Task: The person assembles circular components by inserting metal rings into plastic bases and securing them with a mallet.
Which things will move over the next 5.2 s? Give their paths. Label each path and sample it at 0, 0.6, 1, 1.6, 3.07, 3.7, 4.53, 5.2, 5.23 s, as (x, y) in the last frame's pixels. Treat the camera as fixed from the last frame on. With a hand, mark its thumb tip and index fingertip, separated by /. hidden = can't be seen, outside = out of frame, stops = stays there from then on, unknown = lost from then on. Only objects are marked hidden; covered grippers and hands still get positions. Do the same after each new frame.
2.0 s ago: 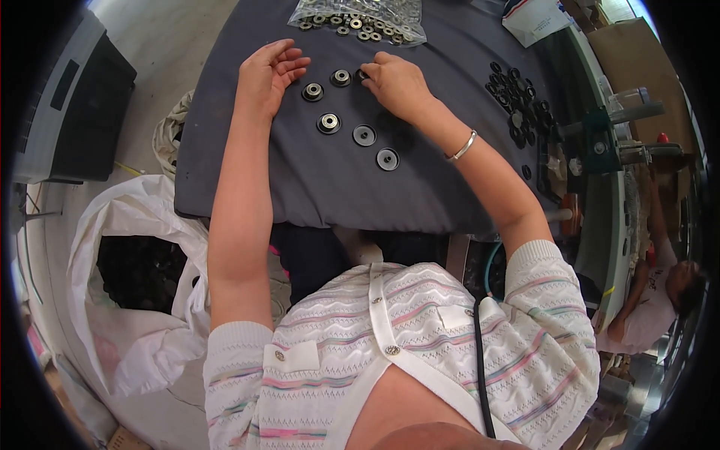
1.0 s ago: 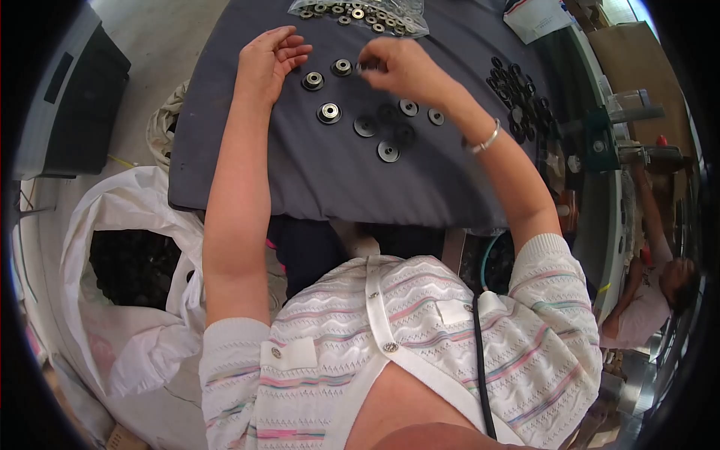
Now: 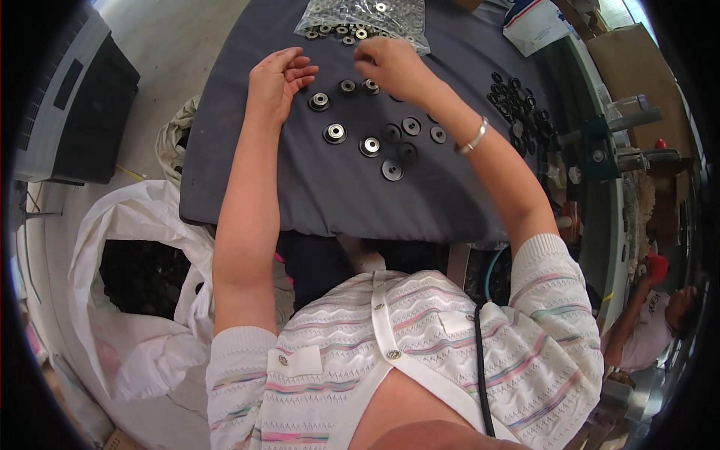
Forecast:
metal bearing ring: hidden (344, 38) (400, 118) (393, 130) (381, 113) stops
metal bearing ring: hidden hidden hidden hidden (403, 51) (441, 88) (411, 122) (411, 109) (411, 111)
right hand: (360, 67)/(360, 60) (351, 43)/(346, 35) (402, 120)/(394, 107) (398, 135)/(394, 125) (386, 56)/(386, 53) (443, 95)/(441, 84) (417, 128)/(413, 117) (411, 109)/(411, 99) (410, 104)/(411, 93)

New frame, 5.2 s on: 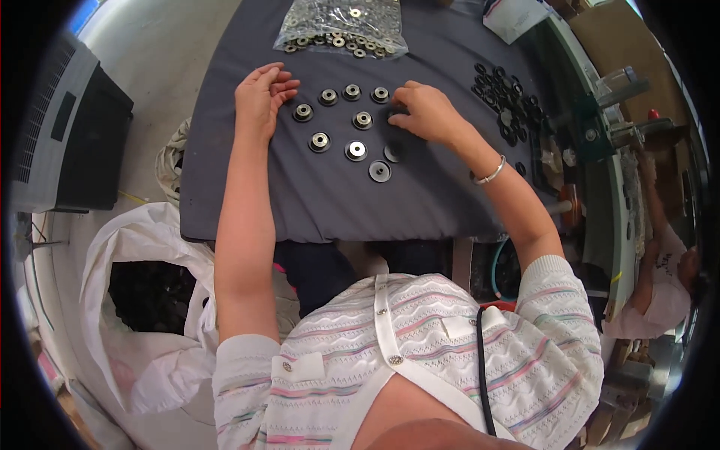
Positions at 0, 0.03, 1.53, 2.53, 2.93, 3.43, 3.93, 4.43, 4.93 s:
metal bearing ring: hidden hidden hidden (358, 52) (395, 73) (444, 108) (421, 109) (420, 107) (411, 100)
right hand: (394, 112)/(393, 101) (392, 106)/(392, 95) (403, 159)/(394, 148) (357, 57)/(362, 54) (348, 68)/(353, 60) (441, 111)/(436, 101) (423, 114)/(419, 104) (421, 113)/(419, 105) (391, 56)/(392, 55)

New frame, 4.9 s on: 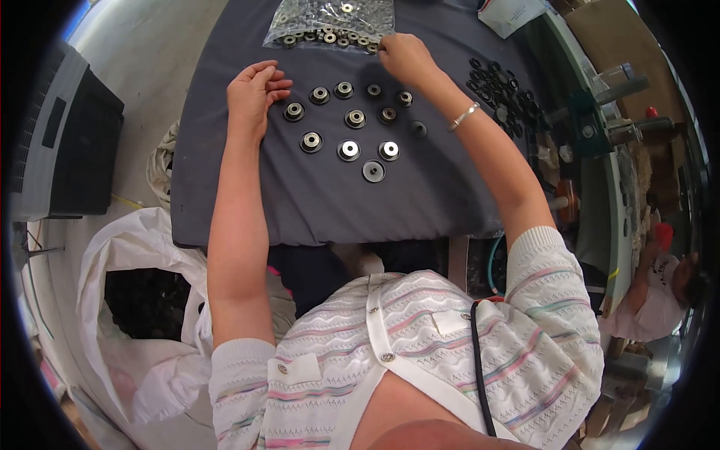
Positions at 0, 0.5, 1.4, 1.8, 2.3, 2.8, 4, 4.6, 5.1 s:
metal bearing ring: (381, 46) (368, 49) (420, 125) stops
metal bearing ring: hidden hidden hidden hidden (367, 43) hidden (379, 167) stops
right hand: (385, 53)/(385, 52) (372, 54)/(373, 53) (420, 132)/(416, 121) (417, 129)/(415, 118) (370, 50)/(369, 48) (356, 46)/(357, 45) (386, 175)/(377, 161) (378, 176)/(372, 162) (388, 175)/(384, 158)

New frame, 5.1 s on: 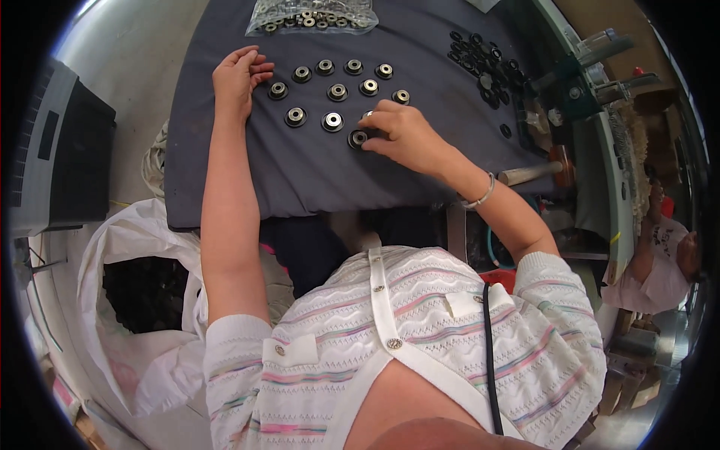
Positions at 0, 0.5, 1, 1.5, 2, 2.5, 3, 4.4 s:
amber-headed wooden mallet: (544, 170) (540, 169) (547, 169) (547, 170) (460, 98) (319, 112) (314, 102) (357, 60)
left hand: (253, 51)/(258, 48) (246, 48)/(253, 45) (238, 52)/(244, 47) (233, 47)/(241, 43) (217, 46)/(243, 44) unknown
right hand: (372, 143)/(367, 126) (531, 161)/(547, 166) (525, 129)/(534, 133) (541, 161)/(539, 166) (462, 153)/(474, 96) (364, 147)/(333, 101) (355, 138)/(326, 90) (374, 84)/(362, 43)

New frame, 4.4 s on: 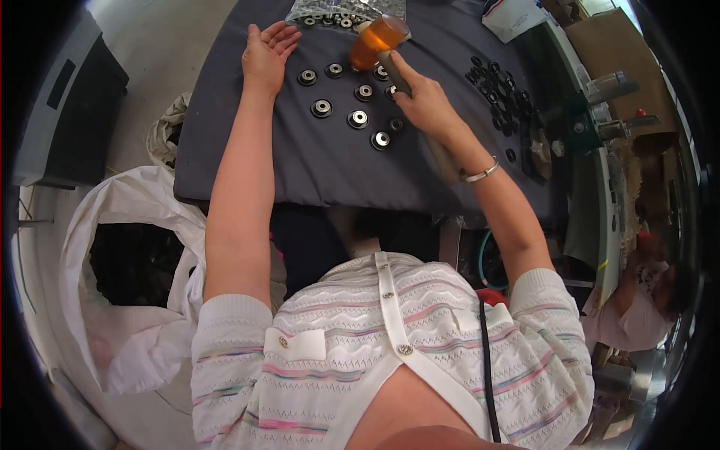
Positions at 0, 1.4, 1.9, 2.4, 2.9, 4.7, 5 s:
amber-headed wooden mallet: (389, 63) (428, 125) (464, 113) (450, 96) (432, 71) (459, 124) (446, 81)
right hand: (398, 89)/(394, 49) (438, 181)/(433, 125) (464, 164)/(475, 104) (455, 140)/(462, 87) (438, 104)/(443, 55) (473, 151)/(479, 102) (449, 126)/(450, 73)

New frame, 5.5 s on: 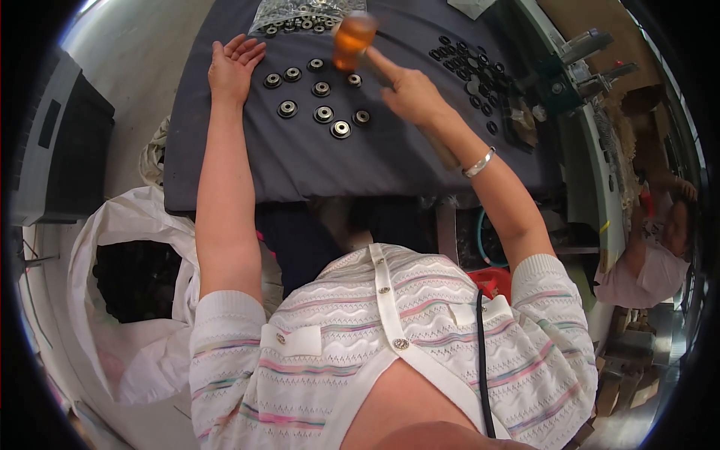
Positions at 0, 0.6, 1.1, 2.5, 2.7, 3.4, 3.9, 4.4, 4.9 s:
amber-headed wooden mallet: (370, 63) (335, 48) (292, 72) (398, 106) (410, 108) (398, 60) (418, 89) (530, 175) (525, 152)
right hand: (389, 89)/(372, 46) (353, 80)/(336, 36) (324, 98)/(296, 60) (405, 161)/(393, 110) (429, 147)/(424, 98) (410, 82)/(403, 40) (426, 132)/(433, 88) (530, 162)/(530, 166) (486, 114)/(494, 104)

